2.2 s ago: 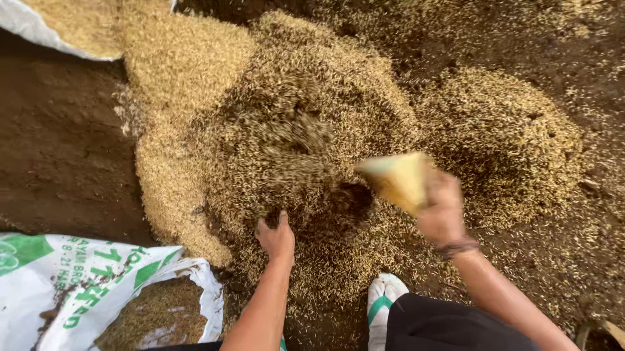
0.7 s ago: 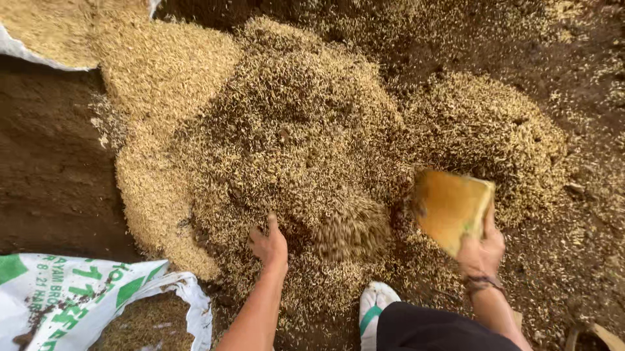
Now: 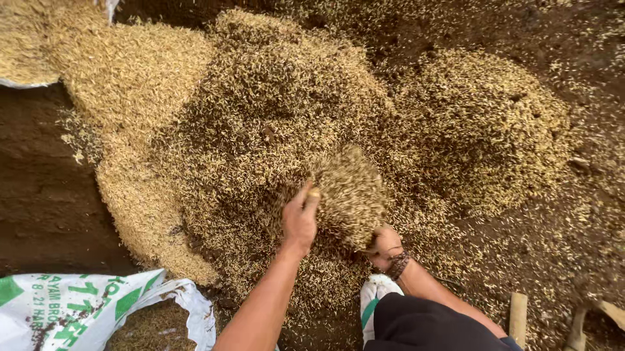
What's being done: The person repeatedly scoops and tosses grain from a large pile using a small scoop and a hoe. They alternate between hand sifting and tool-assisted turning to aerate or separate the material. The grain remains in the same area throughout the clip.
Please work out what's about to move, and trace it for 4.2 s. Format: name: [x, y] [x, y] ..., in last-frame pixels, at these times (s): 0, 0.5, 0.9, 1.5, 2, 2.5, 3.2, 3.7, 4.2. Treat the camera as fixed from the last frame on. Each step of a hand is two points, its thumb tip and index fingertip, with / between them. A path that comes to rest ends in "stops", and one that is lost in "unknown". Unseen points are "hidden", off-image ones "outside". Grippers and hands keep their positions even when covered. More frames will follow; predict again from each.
yellow plastic scoop: [350, 205] [509, 134] [609, 76] [255, 202] [214, 228] [294, 310] [354, 246] stops
left hand: [313, 192]/[303, 184] [263, 211]/[259, 206] [278, 202]/[267, 195] [218, 153]/[254, 141] [193, 213]/[178, 186] [207, 241]/[170, 207] [210, 242]/[163, 192] [216, 232]/[178, 188] [226, 228]/[189, 185]
right hand: [374, 229]/[371, 218] [520, 171]/[529, 149] outside [321, 205]/[299, 111] [288, 172]/[278, 173] [297, 292]/[312, 270] [295, 254]/[289, 238] [282, 274]/[264, 275] [322, 150]/[334, 166]

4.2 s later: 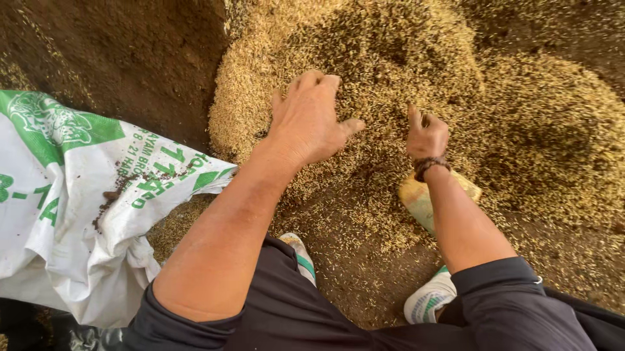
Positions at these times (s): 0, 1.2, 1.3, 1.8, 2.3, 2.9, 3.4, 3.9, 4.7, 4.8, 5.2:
yellow plastic scoop: [430, 200] [430, 200] [430, 200] [430, 200] [430, 200] [430, 200] [430, 200] [430, 200] [430, 200] [430, 200] [412, 185]
left hand: [362, 127]/[334, 81] [340, 140]/[310, 105] [337, 132]/[307, 98] [318, 125]/[292, 100] [321, 123]/[296, 97] [325, 122]/[297, 97] [315, 127]/[289, 104] [317, 120]/[288, 96] [301, 184]/[282, 160] [304, 184]/[286, 153] [322, 175]/[313, 167]
right hand: [417, 108]/[419, 127] [313, 197]/[317, 186] [297, 212]/[300, 197] [303, 153]/[305, 151] [320, 193]/[301, 180] [295, 200]/[287, 186] [303, 174]/[287, 168] [368, 114]/[373, 100] [450, 153]/[480, 151] [462, 171]/[486, 178] [426, 174]/[443, 174]

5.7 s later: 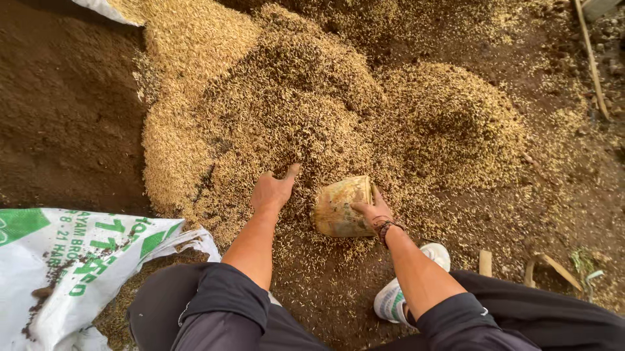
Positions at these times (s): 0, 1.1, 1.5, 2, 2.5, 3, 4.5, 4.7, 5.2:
yellow plastic scoop: [344, 207] [301, 139] [310, 139] [304, 142] [311, 143] [315, 141] [314, 147] [311, 148] [352, 154]
left hand: [298, 166]/[277, 180] [285, 164]/[287, 161] [295, 161]/[292, 152] [289, 163]/[288, 152] [296, 163]/[293, 153] [299, 159]/[298, 152] [296, 162]/[294, 152] [301, 167]/[306, 165] [324, 184]/[337, 180]
right hand: [352, 205]/[373, 187] [364, 189]/[364, 187] [356, 176]/[369, 168] [360, 172]/[362, 186] [341, 188]/[350, 170] [356, 190]/[378, 170] [353, 164]/[357, 162] [369, 138]/[359, 148] [379, 165]/[362, 162]

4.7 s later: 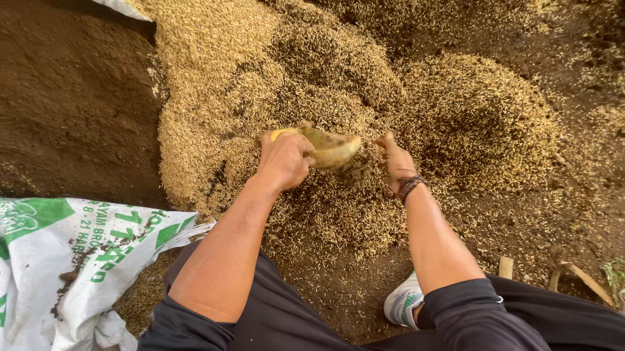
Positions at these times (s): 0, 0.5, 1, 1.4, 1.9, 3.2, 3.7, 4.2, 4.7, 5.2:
yellow plastic scoop: [322, 147] [364, 151] [449, 207] [401, 202] [368, 196] [365, 195] [353, 180] [552, 111] [357, 125] [433, 158]
left hand: [314, 165]/[318, 163] [336, 182]/[350, 178] [295, 171]/[268, 158] [309, 167]/[274, 153] [351, 153]/[353, 152] [296, 154]/[263, 157] [330, 143]/[324, 135] [269, 157]/[260, 172] [262, 177]/[238, 202] [280, 167]/[256, 190]
right hand: [385, 135]/[375, 145] [395, 163]/[378, 159] [469, 211]/[478, 193] [405, 206]/[401, 203] [368, 202]/[384, 178] [365, 197]/[376, 189] [374, 192]/[363, 194] [514, 138]/[589, 124] [376, 128]/[378, 107] [449, 156]/[454, 148]

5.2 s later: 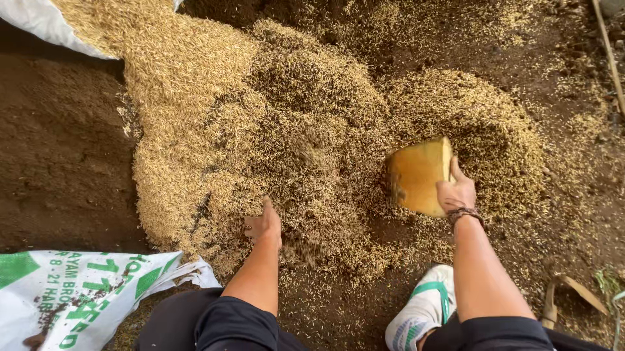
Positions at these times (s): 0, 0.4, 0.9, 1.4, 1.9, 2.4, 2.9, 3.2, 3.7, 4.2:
yellow plastic scoop: [421, 176] [348, 208] [396, 179] [557, 132] [305, 156] [278, 186] [354, 150] [347, 165] [333, 183] [378, 198]
left hand: [266, 196]/[242, 220] [285, 189]/[256, 208] [339, 163]/[318, 158] [267, 206]/[240, 222] [244, 184]/[247, 202] [240, 196]/[244, 212] [249, 206]/[231, 229] [262, 204]/[239, 227] [265, 202]/[243, 227] [278, 199]/[252, 222]
right hand: [437, 174]/[441, 165] [352, 217]/[359, 203] [420, 190]/[409, 183] [531, 144]/[599, 130] [327, 164]/[320, 136] [312, 197]/[275, 183] [365, 164]/[366, 141] [366, 166]/[362, 153] [359, 199]/[349, 164] [396, 193]/[396, 191]

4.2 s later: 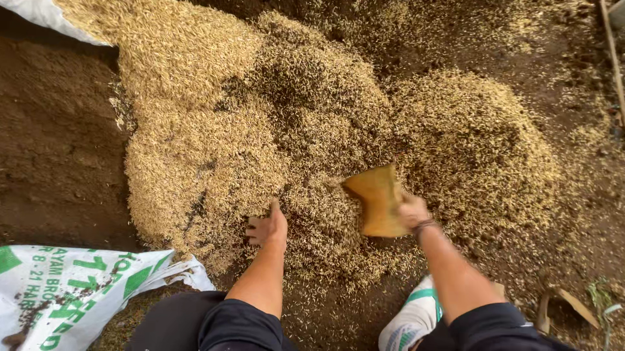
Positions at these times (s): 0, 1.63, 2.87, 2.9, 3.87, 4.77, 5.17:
yellow plastic scoop: [377, 200] [561, 226] [479, 255] stops
small wooden-handled hoe: [552, 303] [552, 303] outside outside [398, 135] [352, 107] [332, 165]
left hand: [275, 197]/[248, 219] [299, 198]/[276, 195] [278, 216]/[258, 222] [277, 214]/[259, 222] [246, 191]/[231, 215] [241, 151]/[248, 164] [231, 191]/[211, 219]
right hand: [396, 196]/[396, 194] [587, 244]/[571, 230] outside outside [367, 209]/[370, 201] [345, 179]/[351, 174] [341, 216]/[345, 207]

